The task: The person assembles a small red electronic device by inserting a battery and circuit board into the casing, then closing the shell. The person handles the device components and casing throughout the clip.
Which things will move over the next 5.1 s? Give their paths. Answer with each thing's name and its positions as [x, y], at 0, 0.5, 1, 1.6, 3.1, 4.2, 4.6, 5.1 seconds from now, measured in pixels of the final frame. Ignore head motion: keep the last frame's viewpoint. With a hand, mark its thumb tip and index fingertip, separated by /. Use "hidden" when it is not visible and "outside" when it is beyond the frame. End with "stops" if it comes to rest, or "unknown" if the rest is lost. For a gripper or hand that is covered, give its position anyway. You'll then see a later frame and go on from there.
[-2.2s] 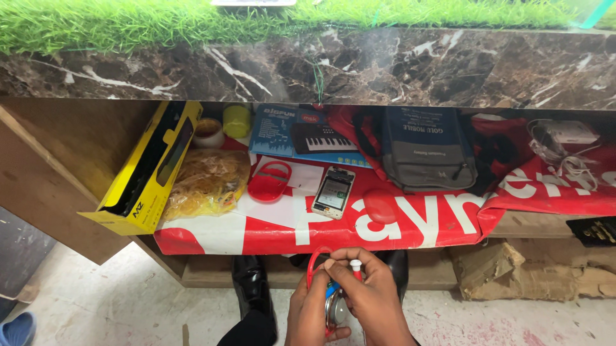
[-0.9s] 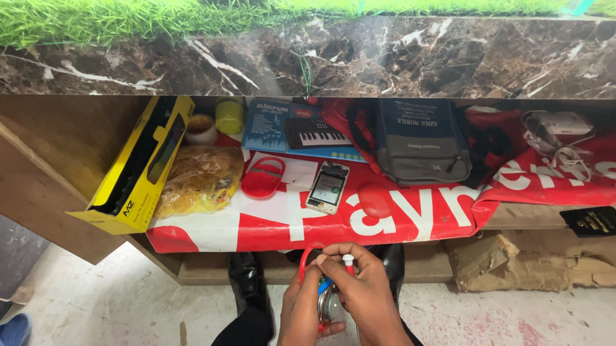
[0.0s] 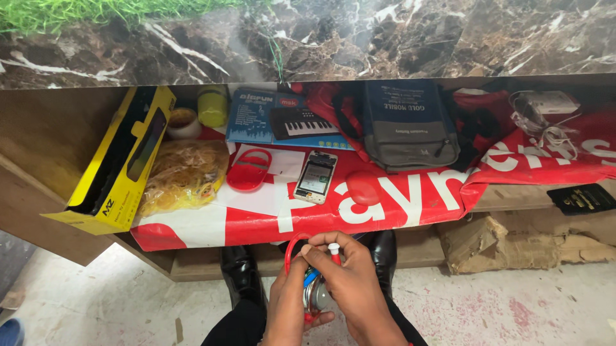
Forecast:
red mini speaker casing with electronics: [309, 282] [310, 280] [317, 280] [315, 279] [316, 281] [322, 278] [318, 280] [316, 281]
right hand: [306, 249]/[308, 246] [310, 249]/[311, 244] [317, 248]/[317, 242] [315, 248]/[315, 244] [313, 247]/[314, 244] [318, 247]/[319, 244] [315, 247]/[316, 244] [311, 248]/[311, 247]

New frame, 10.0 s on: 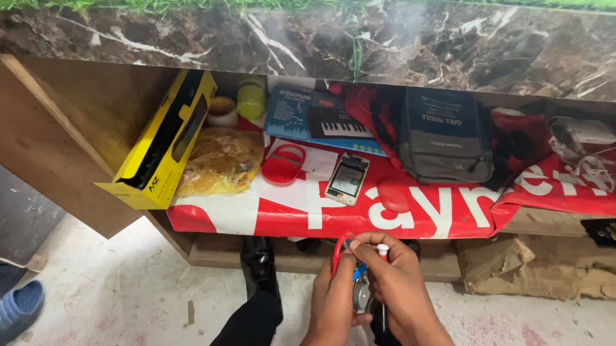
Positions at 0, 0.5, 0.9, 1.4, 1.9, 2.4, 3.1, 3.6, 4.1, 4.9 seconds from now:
red mini speaker casing with electronics: [357, 277] [357, 278] [356, 279] [356, 280] [356, 281] [350, 256] [352, 253] [357, 273] [345, 274] [347, 255]
left hand: [347, 252]/[357, 253] [350, 251]/[360, 253] [347, 254]/[356, 255] [345, 254]/[354, 255] [166, 256]/[189, 256] outside outside [340, 233]/[343, 228] [332, 244]/[345, 247] [350, 264]/[349, 228]
right hand: [357, 247]/[356, 246] [359, 247]/[357, 245] [356, 247]/[354, 247] [356, 247]/[354, 246] [363, 249]/[359, 245] [350, 239]/[353, 236] [357, 234]/[362, 232] [365, 249]/[362, 244] [353, 250]/[355, 238] [360, 246]/[366, 231]

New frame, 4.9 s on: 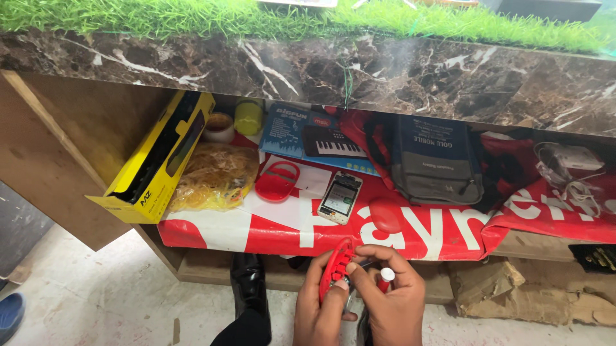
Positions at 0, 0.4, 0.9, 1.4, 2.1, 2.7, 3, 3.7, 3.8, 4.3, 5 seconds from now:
left hand: [340, 287]/[340, 249] [344, 284]/[343, 252] [348, 282]/[339, 250] [350, 284]/[341, 251] [350, 284]/[337, 249] [349, 281]/[344, 256] [350, 282]/[343, 255] [346, 275]/[340, 245] [344, 275]/[340, 245] [350, 275]/[343, 248] [350, 278]/[344, 255]

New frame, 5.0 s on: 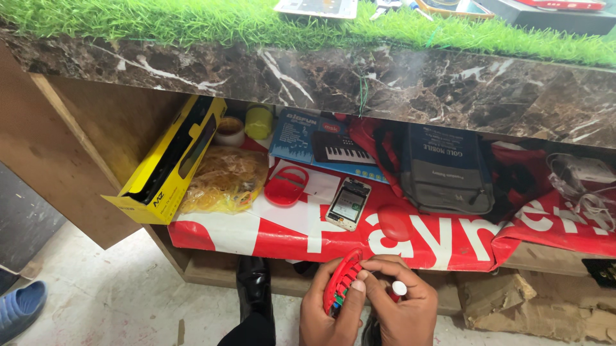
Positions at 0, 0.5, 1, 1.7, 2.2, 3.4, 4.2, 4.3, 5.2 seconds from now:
red screwdriver with white cap: [397, 291] [399, 292] [407, 293] [413, 290] [405, 290] [397, 287] [396, 287] [396, 286] [391, 287]
left hand: [358, 285]/[351, 260] [359, 284]/[351, 261] [361, 287]/[349, 259] [366, 291]/[351, 258] [368, 295]/[350, 259] [357, 288]/[351, 262] [354, 290]/[348, 256] [354, 292]/[347, 255] [324, 279]/[343, 250]
right hand: [364, 277]/[365, 266] [367, 277]/[368, 267] [371, 275]/[381, 263] [381, 273]/[393, 260] [372, 274]/[382, 261] [362, 275]/[367, 264] [362, 277]/[366, 261] [362, 277]/[365, 261] [353, 276]/[361, 259]

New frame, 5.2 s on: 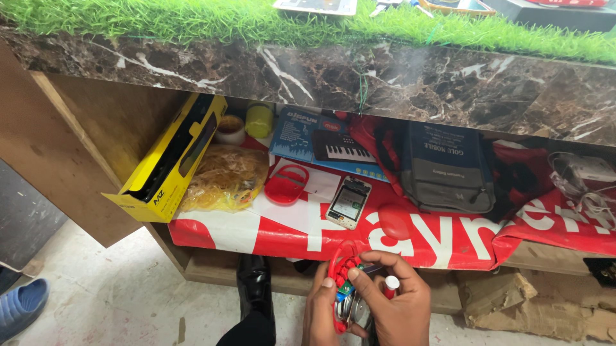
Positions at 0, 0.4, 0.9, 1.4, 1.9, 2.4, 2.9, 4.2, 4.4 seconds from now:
left hand: [324, 279]/[343, 250] [324, 279]/[340, 250] [321, 276]/[339, 253] [323, 277]/[339, 252] [324, 279]/[341, 253] [326, 282]/[341, 251] [330, 285]/[341, 253] [323, 267]/[347, 267] [320, 268]/[345, 267]
right hand: [353, 276]/[361, 259] [345, 284]/[355, 260] [339, 293]/[349, 257] [347, 283]/[359, 257] [345, 286]/[357, 263] [345, 288]/[357, 265] [349, 287]/[360, 265] [363, 268]/[361, 255] [359, 272]/[356, 256]

